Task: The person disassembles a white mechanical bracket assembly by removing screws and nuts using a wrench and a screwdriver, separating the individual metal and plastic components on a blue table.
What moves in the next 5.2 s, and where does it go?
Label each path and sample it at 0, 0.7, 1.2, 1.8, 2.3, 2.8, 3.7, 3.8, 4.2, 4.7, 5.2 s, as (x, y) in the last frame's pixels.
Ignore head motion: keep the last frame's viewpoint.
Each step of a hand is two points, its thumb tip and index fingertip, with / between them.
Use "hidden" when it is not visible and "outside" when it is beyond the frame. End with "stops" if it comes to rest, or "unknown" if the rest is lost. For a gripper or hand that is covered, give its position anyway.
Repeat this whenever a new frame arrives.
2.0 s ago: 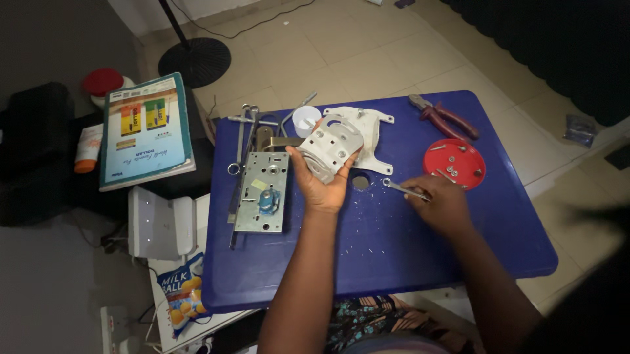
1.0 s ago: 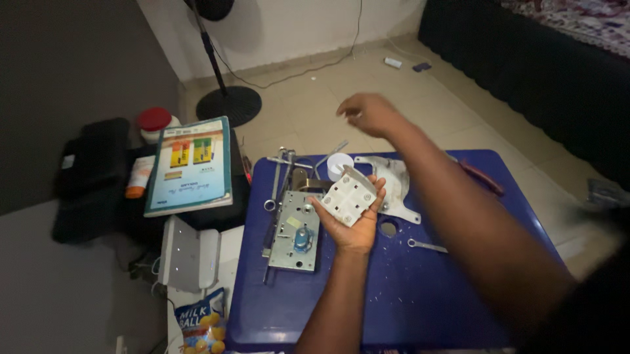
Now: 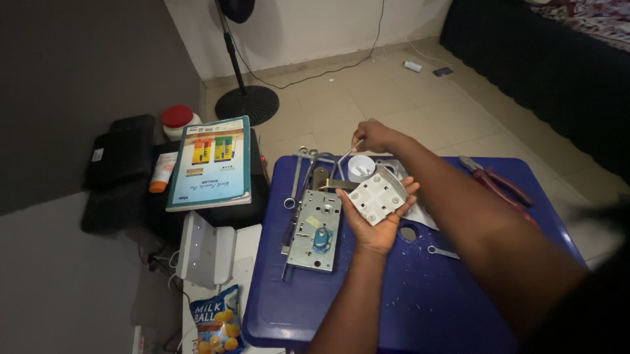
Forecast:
white slotted U-shaped bracket: (378, 196) (386, 198) (379, 200) (377, 195) (359, 193) (343, 194) (340, 193) (340, 193) (344, 192) (352, 189) (347, 188)
Y-shaped socket wrench: (337, 162) (363, 121) (499, 120) (453, 181) (463, 170) (480, 169) (377, 192) (372, 194) (379, 196) stops
white four-armed mounting plate: (409, 201) (409, 201) (409, 201) (409, 201) (430, 190) (441, 189) (444, 184) stops
keys with red and blue heads: hidden hidden hidden hidden (404, 182) (404, 182) hidden hidden hidden (522, 166) (505, 169)
left hand: (334, 193)/(385, 169) (342, 192)/(393, 170) (337, 196)/(383, 173) (338, 197)/(369, 169) (320, 202)/(352, 167) (304, 208)/(331, 168) (299, 207)/(330, 163) (298, 207)/(328, 164) (304, 204)/(329, 162) (315, 199)/(338, 166) (310, 197)/(331, 169)
right hand: (356, 151)/(354, 146) (386, 114)/(390, 105) (475, 121)/(470, 122) (424, 187)/(434, 176) (449, 181)/(454, 167) (457, 177)/(468, 167) (396, 199)/(386, 184) (402, 196)/(396, 182) (390, 193)/(392, 188) (541, 161)/(533, 153) (500, 172)/(496, 155)

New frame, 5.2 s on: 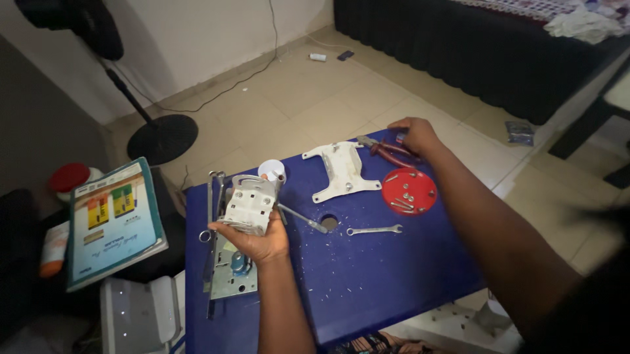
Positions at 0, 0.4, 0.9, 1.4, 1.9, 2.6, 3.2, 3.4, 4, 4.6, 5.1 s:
white slotted U-shaped bracket: (250, 206) (252, 205) (252, 206) (260, 198) (254, 202) (258, 201) (271, 206) (270, 206) (285, 205) (293, 206) (283, 204)
Y-shaped socket wrench: (278, 204) (278, 204) (278, 204) (278, 204) (282, 209) (287, 209) (307, 192) (361, 168) (350, 193) (357, 193) (357, 195)
small white plastic cup: (272, 172) (272, 172) (275, 177) (283, 173) (293, 169) stops
left hand: (210, 229)/(230, 192) (212, 231)/(234, 185) (212, 233)/(227, 198) (222, 223)/(243, 184) (216, 229)/(237, 182) (220, 225)/(242, 185) (228, 229)/(258, 177) (234, 234)/(257, 177) (278, 219)/(272, 176) (295, 215)/(284, 175) (257, 214)/(275, 182)
right hand: (399, 140)/(392, 126) (383, 132)/(372, 111) (283, 185)/(256, 170) (279, 196)/(263, 177) (260, 192)/(250, 184) (283, 191)/(273, 183) (307, 204)/(304, 185) (362, 161)/(357, 163) (346, 195)/(344, 188) (352, 194)/(349, 188) (352, 194)/(348, 193)

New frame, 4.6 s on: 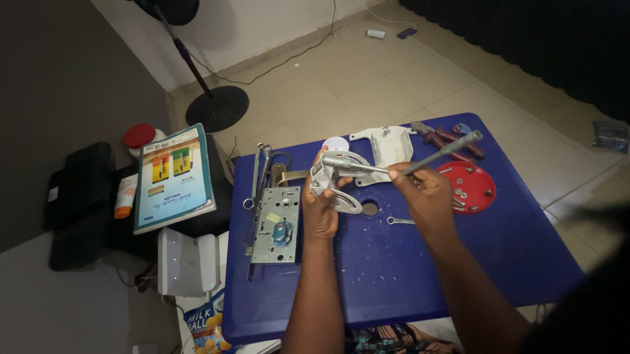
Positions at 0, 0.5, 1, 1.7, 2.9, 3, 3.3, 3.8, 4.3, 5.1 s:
white slotted U-shaped bracket: (333, 180) (322, 177) (318, 173) (317, 173) (317, 174) (318, 174) (311, 171) (314, 175) (318, 175) (311, 174)
Y-shaped socket wrench: (401, 173) (400, 176) (396, 176) (400, 177) (421, 161) (417, 168) (412, 174) (400, 172) (392, 174) (386, 172)
left hand: (334, 189)/(326, 149) (297, 183)/(316, 156) (286, 178)/(305, 159) (281, 179)/(301, 161) (283, 179)/(303, 160) (285, 181)/(304, 158) (295, 185)/(291, 151) (300, 187)/(300, 148) (305, 186)/(307, 147) (295, 184)/(297, 151)
right hand: (393, 175)/(392, 169) (394, 176)/(390, 174) (399, 168)/(380, 173) (396, 172)/(383, 175) (437, 161)/(425, 159) (425, 157)/(418, 157) (408, 166)/(400, 159) (389, 167)/(389, 163) (383, 169)/(381, 164) (379, 179)/(369, 157)

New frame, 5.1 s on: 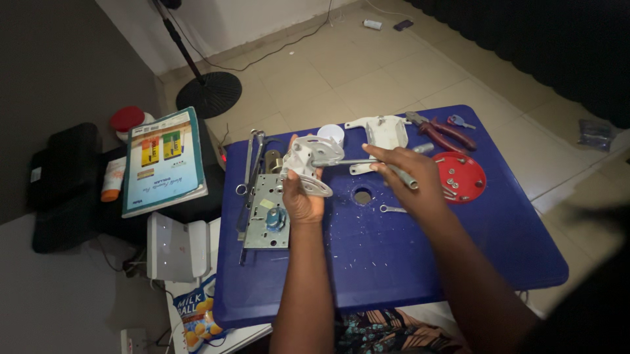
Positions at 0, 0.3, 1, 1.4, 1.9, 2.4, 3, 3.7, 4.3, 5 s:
right hand: (377, 169)/(367, 147) (388, 161)/(378, 157) (387, 171)/(368, 161) (382, 174)/(375, 156) (385, 171)/(387, 155) (390, 170)/(383, 154) (393, 169)/(393, 156) (388, 177)/(393, 152) (384, 174)/(381, 162) (386, 177)/(394, 165)

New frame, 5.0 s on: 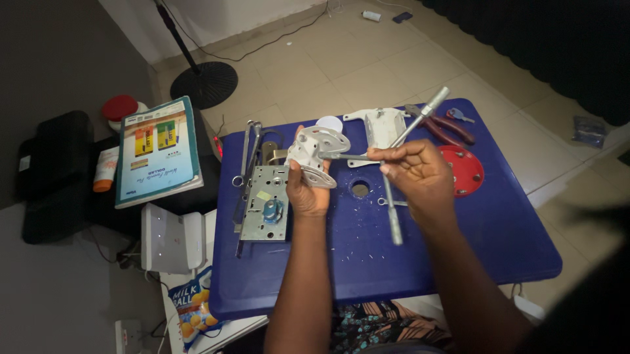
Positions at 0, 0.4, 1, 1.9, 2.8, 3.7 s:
Y-shaped socket wrench: (385, 157) (388, 166) (390, 152) (406, 158) (379, 190) (383, 191)
left hand: (293, 163)/(300, 130) (286, 163)/(296, 129) (300, 163)/(303, 127) (273, 164)/(292, 134) (266, 168)/(286, 135) (277, 164)/(304, 134)
right hand: (387, 168)/(396, 156) (391, 173)/(408, 140) (394, 156)/(381, 141) (405, 169)/(406, 159) (380, 198)/(376, 188) (384, 199)/(385, 192)

